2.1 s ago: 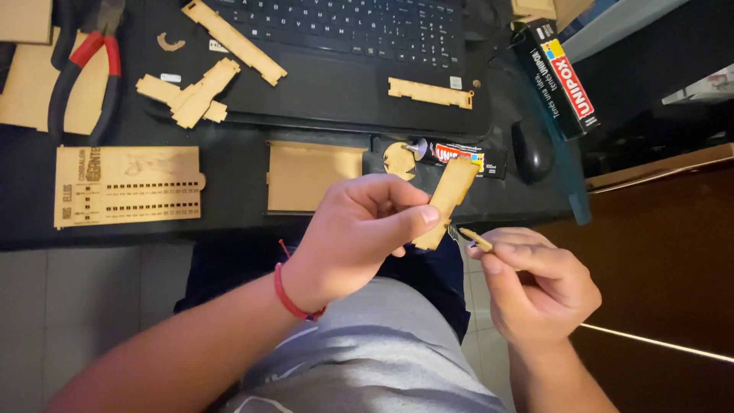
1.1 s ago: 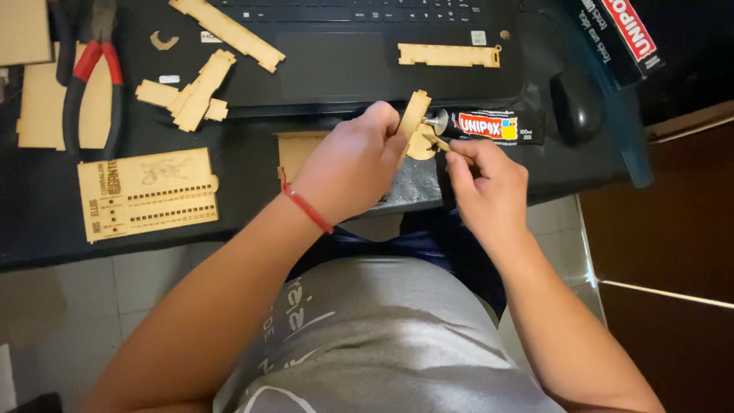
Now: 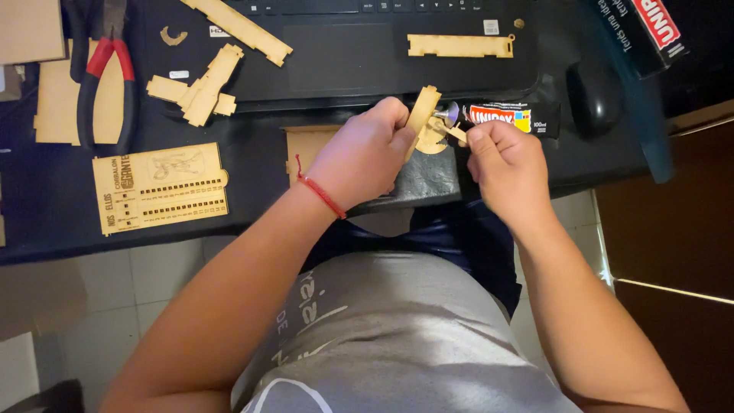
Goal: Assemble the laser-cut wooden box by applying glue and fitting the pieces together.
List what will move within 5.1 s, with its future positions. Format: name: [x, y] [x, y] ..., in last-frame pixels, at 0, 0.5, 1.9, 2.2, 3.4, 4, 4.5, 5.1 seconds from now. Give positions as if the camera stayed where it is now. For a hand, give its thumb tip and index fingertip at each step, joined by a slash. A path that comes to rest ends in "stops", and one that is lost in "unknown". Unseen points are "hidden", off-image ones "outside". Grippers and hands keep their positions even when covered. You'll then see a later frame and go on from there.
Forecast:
notched wooden side panel: [419, 119] [419, 123] [448, 97] [456, 107] [460, 111] [466, 116] [468, 123] [473, 132]
small wooden glue applicator stick: [453, 132] [522, 94] [551, 81] [533, 92] [492, 176] [491, 173] [496, 178] [508, 160]
left hand: [404, 128]/[402, 140] [409, 132]/[401, 141] [432, 106]/[428, 135] [439, 114]/[441, 140] [444, 118]/[444, 139] [448, 122]/[447, 146] [448, 130]/[448, 153] [453, 136]/[455, 161]
right hand: [474, 131]/[465, 157] [545, 101]/[527, 117] [582, 79]/[557, 103] [562, 91]/[541, 114] [517, 172]/[503, 190] [515, 173]/[502, 184] [527, 182]/[519, 178] [537, 168]/[535, 162]

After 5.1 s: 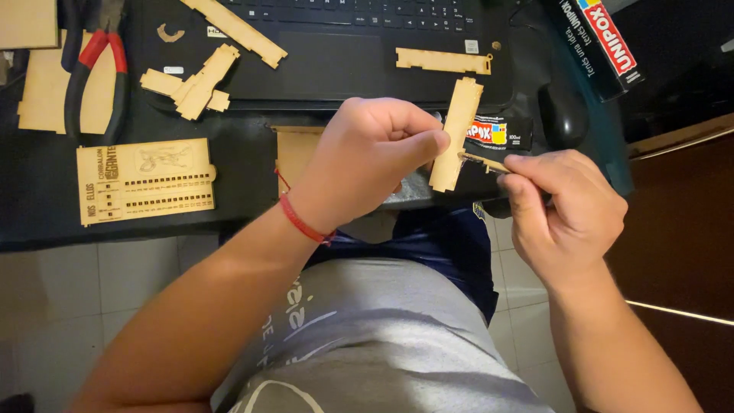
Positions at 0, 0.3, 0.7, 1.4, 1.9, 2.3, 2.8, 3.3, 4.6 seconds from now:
notched wooden side panel: [455, 134] [455, 140] [459, 140] [464, 132] [465, 134] [464, 136] [469, 143] [468, 135] [465, 120]
small wooden glue applicator stick: [486, 163] [488, 165] [487, 166] [488, 177] [485, 190] [493, 177] [500, 176] [489, 201] [484, 210]
left hand: [437, 137]/[439, 160] [440, 139]/[446, 155] [444, 138]/[450, 151] [445, 139]/[440, 162] [445, 141]/[438, 166] [444, 143]/[440, 169] [449, 148]/[444, 172] [448, 143]/[444, 166] [451, 132]/[449, 152]
right hand: [512, 170]/[510, 165] [513, 176]/[511, 169] [509, 179]/[511, 170] [518, 179]/[509, 176] [511, 193]/[502, 187] [527, 184]/[518, 175] [529, 186]/[520, 179] [519, 207]/[515, 198] [509, 224]/[505, 213]

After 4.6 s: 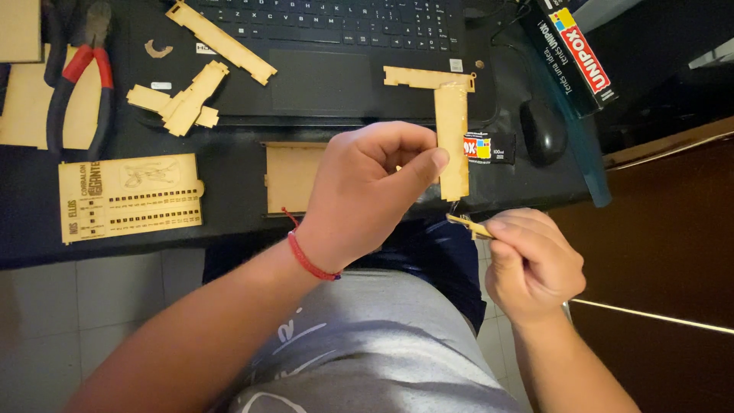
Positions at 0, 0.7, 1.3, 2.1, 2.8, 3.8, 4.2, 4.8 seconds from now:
notched wooden side panel: [453, 142] [439, 162] [484, 325] [468, 329] [406, 171] [426, 163] [433, 179] [441, 187]
small wooden glue applicator stick: [473, 226] [520, 220] [525, 259] [532, 262] [510, 208] [519, 187] [517, 183] [486, 168]
left hand: [440, 153]/[438, 172] [432, 178]/[431, 176] [457, 323]/[456, 313] [449, 324]/[443, 315] [408, 187]/[399, 191] [422, 183]/[416, 189] [421, 195]/[414, 212] [429, 203]/[420, 212]
right hand: [496, 240]/[492, 228] [553, 231]/[535, 220] [559, 270]/[554, 255] [564, 273]/[562, 258] [542, 218]/[531, 202] [552, 197]/[551, 188] [550, 191]/[549, 184] [512, 170]/[516, 163]

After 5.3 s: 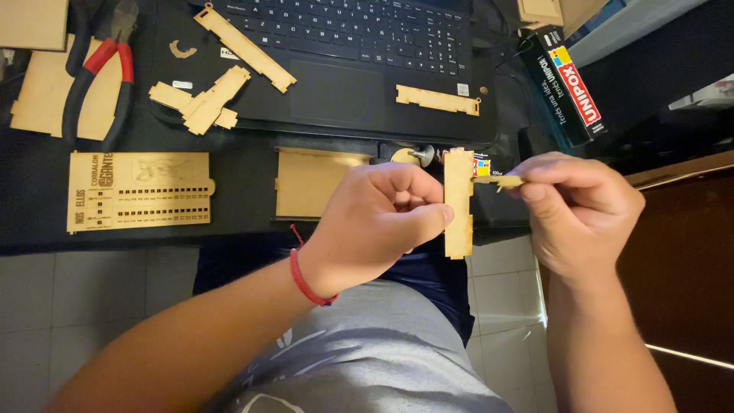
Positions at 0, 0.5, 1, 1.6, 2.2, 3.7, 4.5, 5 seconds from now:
notched wooden side panel: [459, 203] [464, 212] [461, 213] [461, 217] [461, 220] [473, 230] [470, 227] [467, 226]
small wooden glue applicator stick: [500, 180] [498, 190] [507, 168] [502, 164] [491, 189] [506, 217] [501, 221] [505, 215]
left hand: [443, 213]/[436, 223] [447, 220]/[432, 233] [443, 221]/[434, 231] [445, 223]/[435, 236] [447, 226]/[441, 237] [451, 239]/[432, 251] [442, 236]/[421, 247] [439, 234]/[415, 243]
right hand: [526, 185]/[535, 178] [521, 191]/[526, 196] [533, 173]/[540, 166] [526, 167]/[529, 166] [503, 192]/[507, 193] [531, 220]/[531, 222] [532, 217]/[522, 215] [532, 208]/[522, 210]

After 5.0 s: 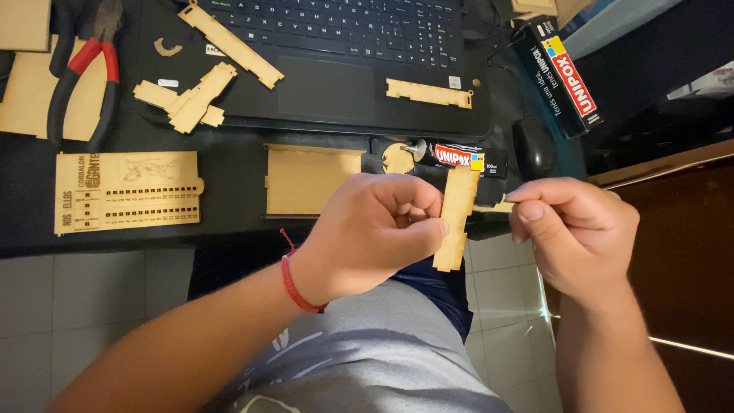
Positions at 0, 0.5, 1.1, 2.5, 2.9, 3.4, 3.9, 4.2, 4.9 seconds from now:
notched wooden side panel: [455, 219] [272, 144] [244, 173] [261, 174] [269, 171] [269, 173] [267, 173] stops
small wooden glue applicator stick: [497, 208] [447, 177] [405, 170] stops
left hand: [428, 228]/[402, 238] [255, 160]/[257, 176] [225, 187]/[232, 205] [243, 188]/[237, 200] [251, 190]/[251, 202] [258, 188]/[256, 197] [256, 188]/[255, 191] [257, 190]/[256, 192] [252, 185]/[255, 192]
right hand: [523, 200]/[513, 202] [463, 187]/[467, 193] [408, 183]/[412, 177] [314, 211]/[306, 209] [327, 208]/[318, 219] [310, 210]/[311, 217] [303, 213]/[304, 214] stops

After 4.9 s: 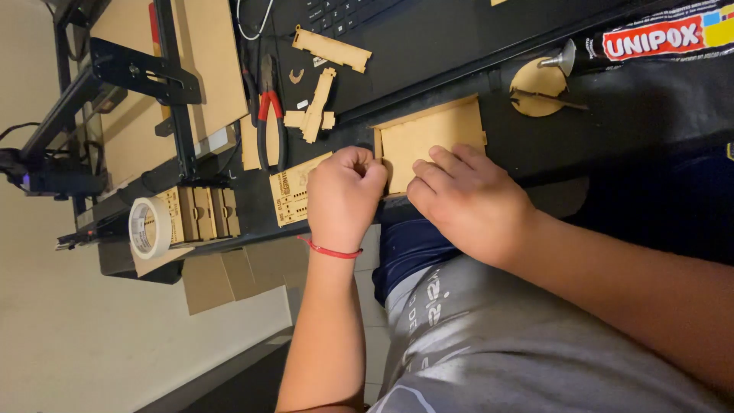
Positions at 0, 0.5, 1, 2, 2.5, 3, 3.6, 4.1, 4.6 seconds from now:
notched wooden side panel: [378, 156] [379, 153] [379, 158] [383, 152] [383, 151] [386, 150] [389, 143] [383, 158] [384, 149]
left hand: [370, 170]/[377, 175] [367, 167]/[377, 171] [368, 168]/[377, 167] [374, 156]/[366, 176] [375, 154]/[374, 176] [378, 154]/[380, 172] [386, 148]/[382, 168] [383, 165]/[386, 167] [382, 187]/[369, 143]

